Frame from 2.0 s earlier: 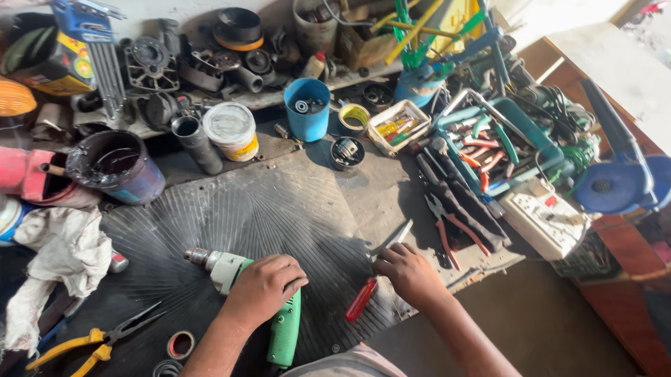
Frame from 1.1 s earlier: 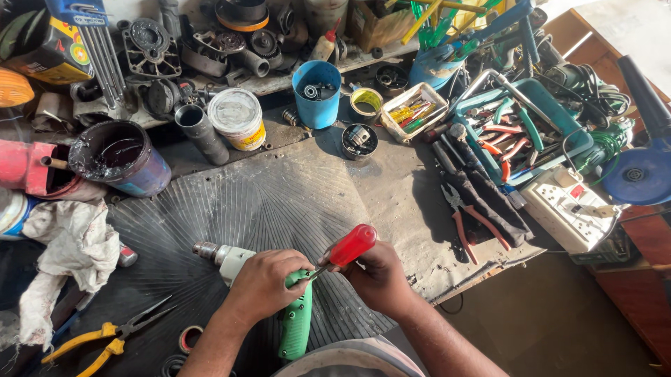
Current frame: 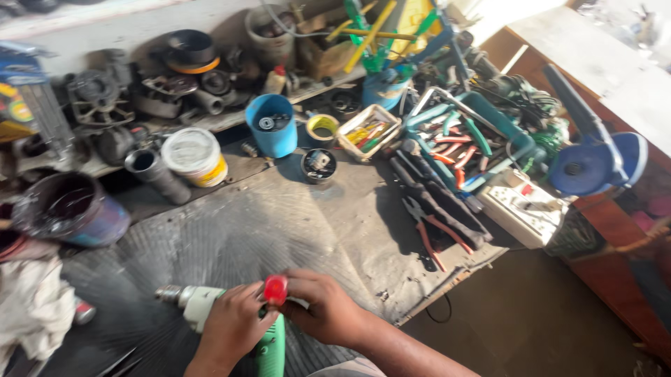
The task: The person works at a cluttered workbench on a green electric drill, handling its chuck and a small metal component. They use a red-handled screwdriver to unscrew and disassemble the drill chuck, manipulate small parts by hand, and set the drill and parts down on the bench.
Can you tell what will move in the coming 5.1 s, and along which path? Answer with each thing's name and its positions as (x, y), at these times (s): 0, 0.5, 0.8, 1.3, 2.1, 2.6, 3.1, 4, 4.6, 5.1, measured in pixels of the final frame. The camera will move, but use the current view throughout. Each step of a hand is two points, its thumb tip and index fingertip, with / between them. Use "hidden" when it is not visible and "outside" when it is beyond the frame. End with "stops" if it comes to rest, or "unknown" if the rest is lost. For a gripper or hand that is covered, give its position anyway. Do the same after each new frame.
red-handled screwdriver: (273, 293) (292, 301) (289, 295) (295, 283) (297, 287) (295, 294) (274, 287) (305, 295) (288, 315) (282, 321)
left hand: (274, 312)/(266, 295) (280, 314)/(274, 292) (277, 306)/(281, 295) (287, 303)/(291, 291) (289, 307)/(290, 287) (285, 304)/(286, 292) (280, 303)/(279, 292) (290, 315)/(288, 297) (283, 319)/(282, 307) (289, 327)/(288, 313)
right hand: (278, 309)/(273, 295) (277, 316)/(292, 294) (283, 312)/(280, 298) (293, 297)/(286, 291) (292, 301)/(290, 294) (288, 308)/(279, 300) (288, 303)/(277, 287) (306, 300)/(297, 295) (313, 365)/(301, 355) (271, 317)/(284, 325)

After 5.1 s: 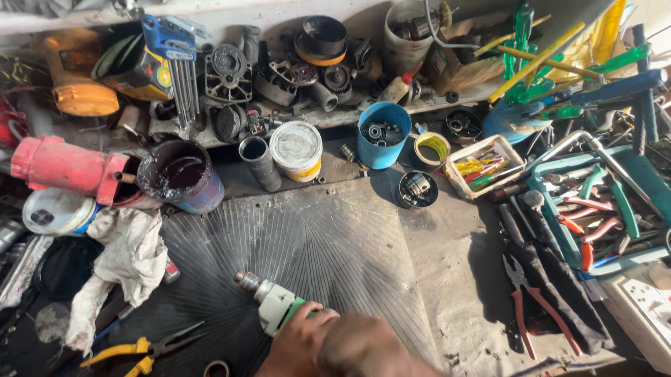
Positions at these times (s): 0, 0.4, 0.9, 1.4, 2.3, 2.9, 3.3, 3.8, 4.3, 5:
green electric drill: (299, 323) (298, 317) (301, 318) (302, 315) (309, 309) (307, 310) (310, 307) (310, 311) (310, 312) (305, 331)
red-handled screwdriver: outside outside outside (340, 376) outside (367, 367) (350, 374) (359, 343) (369, 336) (375, 357)
left hand: (340, 346)/(342, 330) (340, 338)/(345, 320) (334, 322)/(332, 311) (335, 349)/(337, 344) (336, 338)/(341, 332) (344, 339)/(345, 318) (342, 338)/(347, 321) (347, 343)/(347, 331) (344, 340)/(359, 331) (350, 365)/(349, 346)
right hand: (342, 360)/(348, 364) outside outside/(332, 372) outside/(329, 375) outside (348, 355)/(361, 348) outside/(339, 363) (338, 350)/(356, 347) (362, 353)/(357, 342) (372, 360)/(361, 359)

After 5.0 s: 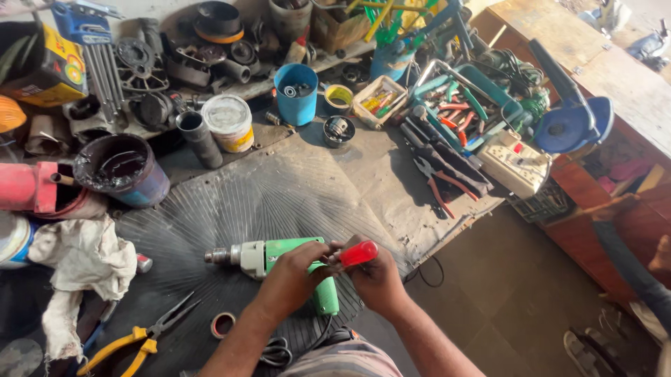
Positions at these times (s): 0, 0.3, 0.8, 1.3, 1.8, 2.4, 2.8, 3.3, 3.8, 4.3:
red-handled screwdriver: (349, 257) (358, 261) (350, 254) (339, 244) (351, 249) (344, 242) (340, 238) (345, 250) (340, 247) (340, 235)
left hand: (333, 271)/(327, 257) (329, 270)/(333, 268) (324, 296)/(302, 281) (349, 314)/(322, 298) (350, 305)/(323, 288) (344, 298)/(319, 286) stops
right hand: (348, 262)/(339, 261) (322, 269)/(339, 255) (408, 254)/(406, 260) (385, 224)/(361, 231) (385, 227)/(366, 240) (349, 258)/(339, 256) (349, 200)/(344, 218) (360, 223)/(339, 236) (350, 227)/(338, 236) (323, 225)/(329, 239)

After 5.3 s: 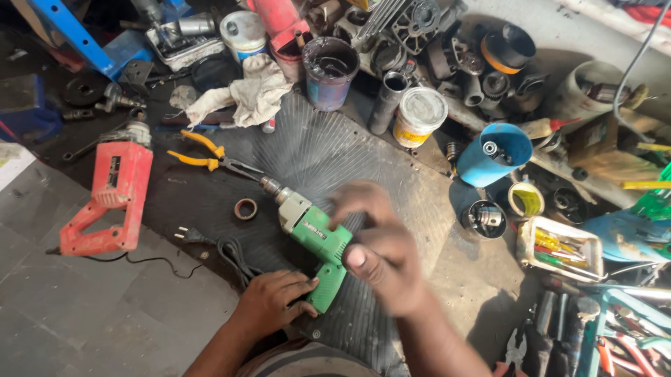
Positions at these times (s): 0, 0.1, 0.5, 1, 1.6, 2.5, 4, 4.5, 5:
red-handled screwdriver: (358, 268) (359, 269) (358, 288) (358, 310) (335, 303) (275, 322) (299, 354) (285, 348) (290, 303)
left hand: (313, 312)/(315, 282) (314, 314)/(315, 283) (318, 317)/(320, 287) (319, 309)/(320, 280) (316, 297)/(313, 287) (309, 300)/(306, 281) (310, 327)/(335, 313) (267, 341)/(310, 311) (308, 325)/(314, 323)
right hand: (349, 270)/(353, 273) (394, 298)/(392, 306) (380, 324)/(362, 324) (358, 328)/(340, 299) (361, 295)/(326, 311) (284, 346)/(259, 321) (311, 320)/(314, 301) (307, 329)/(304, 302) (312, 304)/(311, 288)

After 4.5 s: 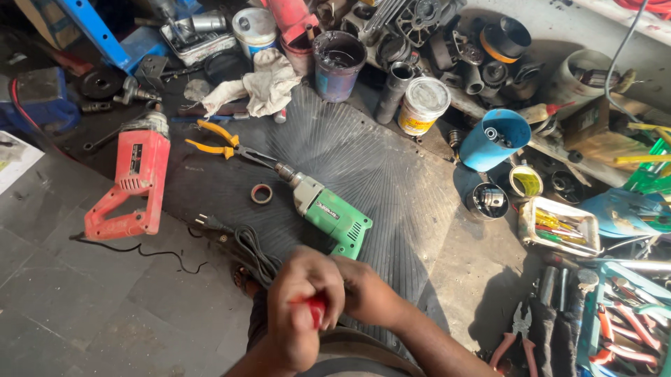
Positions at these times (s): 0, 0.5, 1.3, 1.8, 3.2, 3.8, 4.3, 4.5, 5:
red-handled screwdriver: (312, 310) (317, 268) (331, 302) (342, 309) hidden (333, 293) (328, 286) (331, 301) (337, 342)
left hand: (297, 302)/(333, 278) (336, 284)/(339, 287) (345, 322)/(367, 314) (344, 294)/(352, 279) (322, 308)/(320, 316) (356, 316)/(348, 320) (345, 338)/(336, 339) (375, 337)/(366, 338) (362, 346)/(364, 339)
right hand: (324, 305)/(321, 279) (327, 284)/(326, 268) (322, 304)/(322, 282) (325, 301)/(324, 285) (349, 266)/(353, 239) (332, 267)/(330, 255) (336, 267)/(329, 258) stops

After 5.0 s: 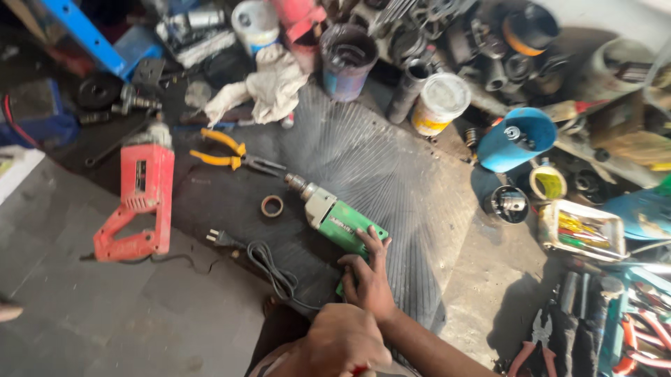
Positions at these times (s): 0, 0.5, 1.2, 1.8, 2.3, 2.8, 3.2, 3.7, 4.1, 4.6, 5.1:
green electric drill: (347, 227) (347, 226) (466, 296) (505, 287) (505, 287) (505, 287) (505, 287) (505, 287) (510, 282) stops
red-handled screwdriver: (359, 367) (250, 200) (266, 137) stops
black power cord with plug: (269, 266) (269, 266) (312, 298) outside outside outside outside outside outside stops
left hand: (385, 373)/(386, 365) (241, 226)/(243, 223) (269, 294)/(275, 282) outside (466, 362)/(471, 314) (460, 375)/(471, 346) (454, 364)/(463, 340) (454, 349)/(463, 335) (407, 338)/(412, 329) (394, 334)/(400, 327) (438, 283)/(446, 246)
right hand: (350, 271)/(345, 262) (332, 250)/(353, 196) (444, 299)/(497, 285) outside outside outside outside outside (511, 314)/(561, 302) (527, 313)/(554, 305) (528, 316)/(555, 307)

